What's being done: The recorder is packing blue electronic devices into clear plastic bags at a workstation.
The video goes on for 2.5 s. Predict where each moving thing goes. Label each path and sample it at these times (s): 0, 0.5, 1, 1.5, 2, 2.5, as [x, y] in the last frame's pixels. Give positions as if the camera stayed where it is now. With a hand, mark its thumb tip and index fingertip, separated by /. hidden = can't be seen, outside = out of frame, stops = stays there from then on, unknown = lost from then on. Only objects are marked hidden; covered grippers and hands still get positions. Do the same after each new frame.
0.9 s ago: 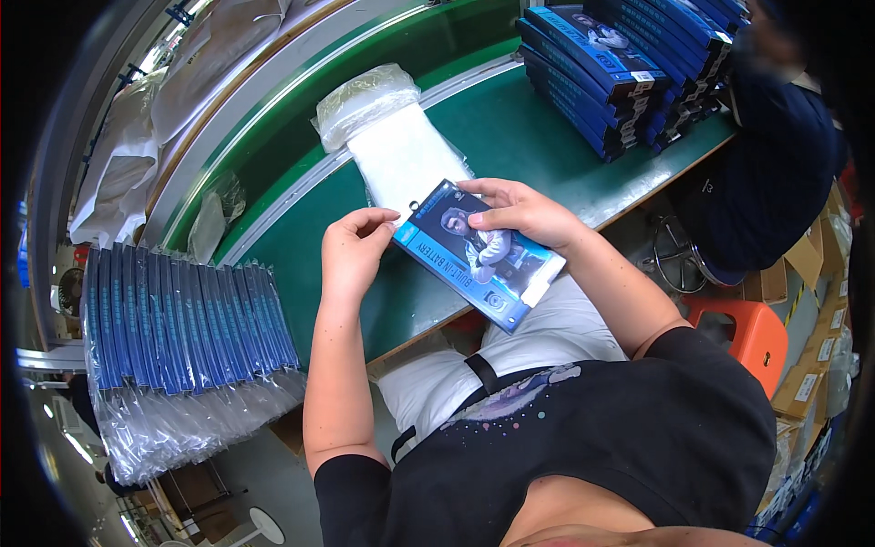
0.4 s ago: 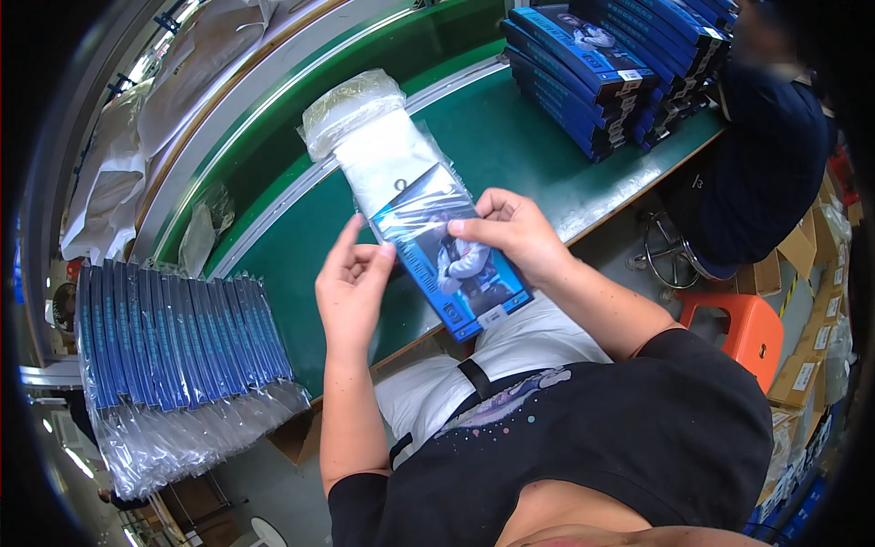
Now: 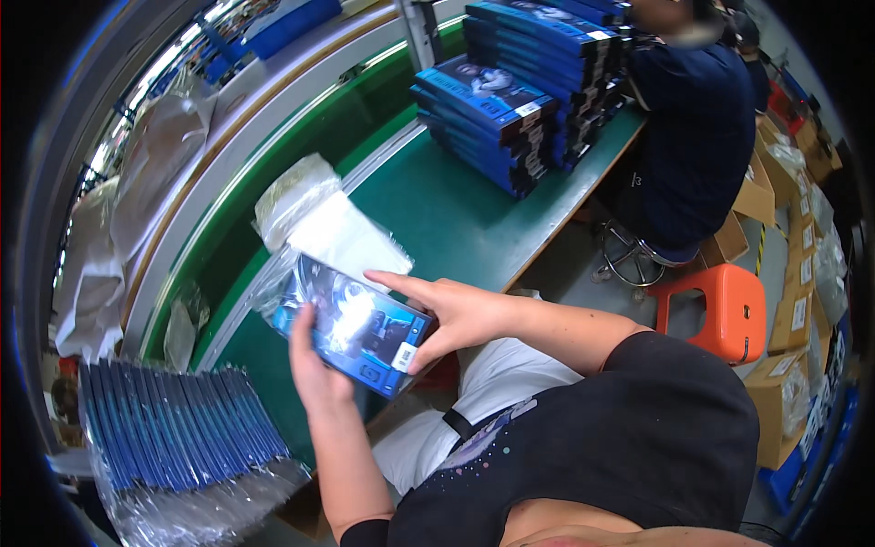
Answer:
blue battery box: [353, 325] [428, 302] [276, 375] [274, 388] stops
clear plastic bag: [332, 315] [422, 308] [279, 380] [278, 397] stops
blue battery box: [485, 93] [485, 93] [474, 98] [436, 180] [407, 334] [414, 330]
clear plastic bag: [350, 239] [350, 239] [350, 239] [332, 268] [339, 256] [334, 262]
left hand: [317, 304]/[334, 286] [346, 338]/[372, 301] [314, 385]/[283, 368] [350, 306]/[349, 290] [347, 306]/[348, 294] [337, 324]/[341, 304]
right hand: [412, 369]/[372, 271] [378, 403]/[347, 398] [438, 110]/[456, 69] [462, 169]/[408, 160] [396, 306]/[370, 293] [405, 306]/[390, 270]

